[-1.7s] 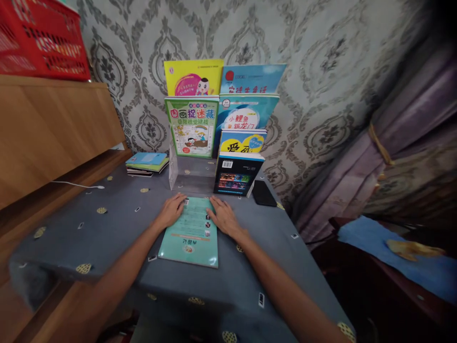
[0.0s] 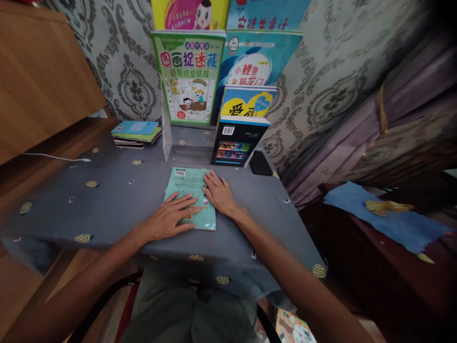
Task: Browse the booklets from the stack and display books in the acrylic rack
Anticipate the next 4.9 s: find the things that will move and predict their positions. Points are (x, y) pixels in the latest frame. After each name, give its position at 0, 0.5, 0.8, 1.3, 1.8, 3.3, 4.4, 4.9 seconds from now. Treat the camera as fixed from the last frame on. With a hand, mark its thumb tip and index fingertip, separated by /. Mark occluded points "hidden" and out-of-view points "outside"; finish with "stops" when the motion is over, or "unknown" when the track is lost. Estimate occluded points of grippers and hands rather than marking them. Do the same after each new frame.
Journey to the West book with teal back cover: (190, 198) (190, 198) (187, 200) (187, 222) (185, 232) (191, 165) (194, 199) (194, 199)
left hand: (193, 226)/(201, 210) (193, 232)/(199, 207) (194, 233)/(199, 205) (190, 266)/(201, 227) (172, 262)/(195, 247) (157, 145)/(172, 148) (177, 181)/(182, 175) (178, 181)/(181, 176)
right hand: (204, 188)/(202, 177) (202, 233)/(199, 210) (203, 237)/(198, 214) (216, 254)/(199, 237) (207, 279)/(201, 256) (217, 164)/(207, 160) (182, 186)/(177, 176) (212, 180)/(205, 173)

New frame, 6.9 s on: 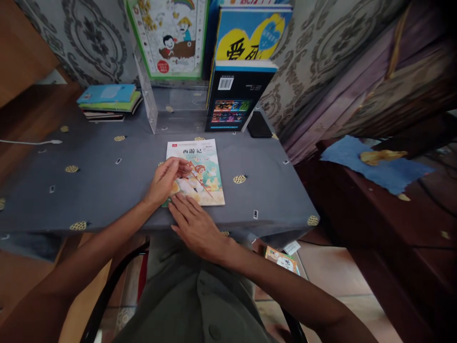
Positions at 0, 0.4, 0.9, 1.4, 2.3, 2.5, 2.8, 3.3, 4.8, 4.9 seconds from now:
Journey to the West book with teal back cover: (193, 171) (193, 171) (193, 171) (193, 171) (193, 171) (193, 171) (193, 171) (192, 171) (178, 167) (179, 167)
left hand: (179, 160)/(186, 164) (182, 163)/(190, 167) (184, 164)/(192, 171) (193, 172)/(198, 182) (199, 180)/(203, 182) (208, 179)/(211, 166) (223, 217)/(233, 199) (185, 175)/(189, 165) (207, 166)/(201, 161) (207, 166)/(201, 159)
right hand: (169, 227)/(164, 207) (213, 223)/(203, 202) (206, 186)/(198, 172) (194, 154)/(188, 147) (209, 146)/(202, 139) (208, 146)/(202, 138) (207, 147)/(202, 138) (204, 169)/(205, 155) (217, 144)/(207, 141) (218, 143)/(208, 142)

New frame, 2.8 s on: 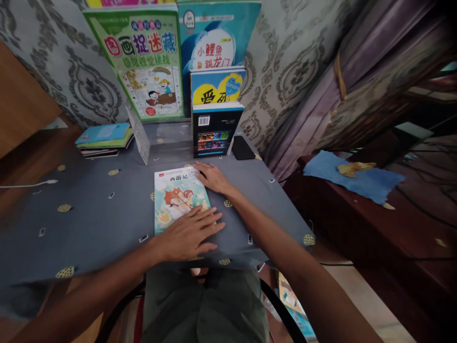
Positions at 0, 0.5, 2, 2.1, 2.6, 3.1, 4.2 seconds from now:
Journey to the West book with teal back cover: (181, 202) (181, 200) (167, 198) (168, 198) (171, 196) (169, 197) (163, 197)
left hand: (215, 246)/(223, 225) (174, 205)/(179, 194) (196, 193)/(191, 188) (196, 192)/(190, 186) (194, 190)/(191, 184) (196, 195)/(192, 185) (175, 241)/(181, 213)
right hand: (196, 174)/(191, 165) (194, 196)/(194, 181) (203, 171)/(195, 169) (204, 170)/(196, 170) (207, 163)/(200, 164) (201, 177)/(201, 184) (190, 170)/(185, 173)

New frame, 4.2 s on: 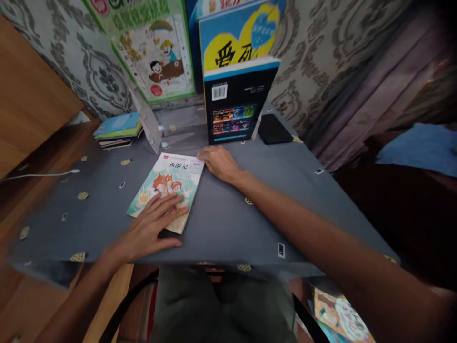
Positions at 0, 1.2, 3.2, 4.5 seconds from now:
Journey to the West book with teal back cover: (167, 190) (162, 195) (164, 186) (178, 167)
left hand: (181, 242)/(189, 210) (164, 216)/(176, 208) unknown
right hand: (203, 159)/(198, 163) (177, 235)/(169, 236) (188, 161)/(187, 159) (202, 158)/(202, 152)

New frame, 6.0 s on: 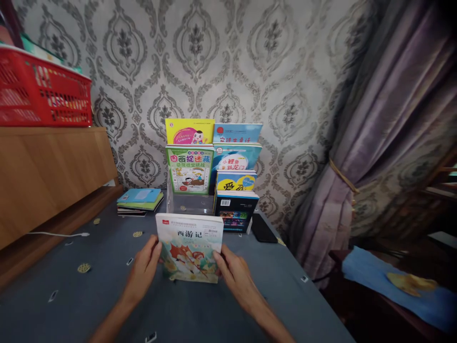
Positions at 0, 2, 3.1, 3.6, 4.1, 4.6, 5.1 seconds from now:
Journey to the West book with teal back cover: (189, 248) (188, 168) stops
left hand: (164, 243)/(166, 248) (165, 169)/(167, 166) (168, 162)/(169, 160) (170, 165)/(171, 165) (172, 169)/(175, 171) (171, 171)/(172, 172) (169, 173)/(172, 171)
right hand: (213, 251)/(210, 259) (207, 176)/(204, 173) (209, 165)/(207, 151) (208, 160)/(202, 145) (207, 152)/(201, 143) stops

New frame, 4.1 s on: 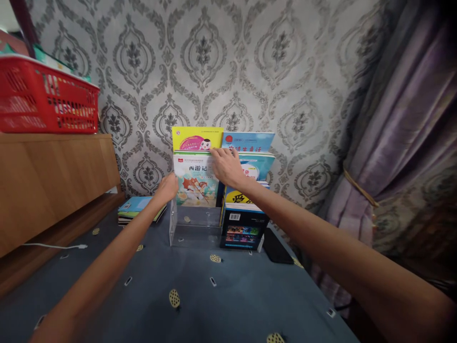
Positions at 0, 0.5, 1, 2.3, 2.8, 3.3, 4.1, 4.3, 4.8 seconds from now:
light blue booklet: (139, 204) (139, 204) (139, 204) (137, 204) (139, 207) (136, 215) (139, 283) (161, 300) (171, 303)
left hand: (177, 178)/(179, 180) (175, 180)/(176, 181) (173, 183)/(176, 180) (152, 212)/(149, 205) (151, 217)/(150, 211) (135, 227)/(145, 222) (137, 305)/(153, 298) (161, 338)/(180, 323) (165, 278)/(172, 265)
right hand: (215, 162)/(208, 152) (217, 160)/(209, 153) (218, 160)/(209, 153) (166, 300)/(156, 293) (166, 301)/(156, 296) (163, 307)/(154, 303) (171, 291)/(162, 286) (173, 294)/(167, 288) (188, 278)/(178, 270)

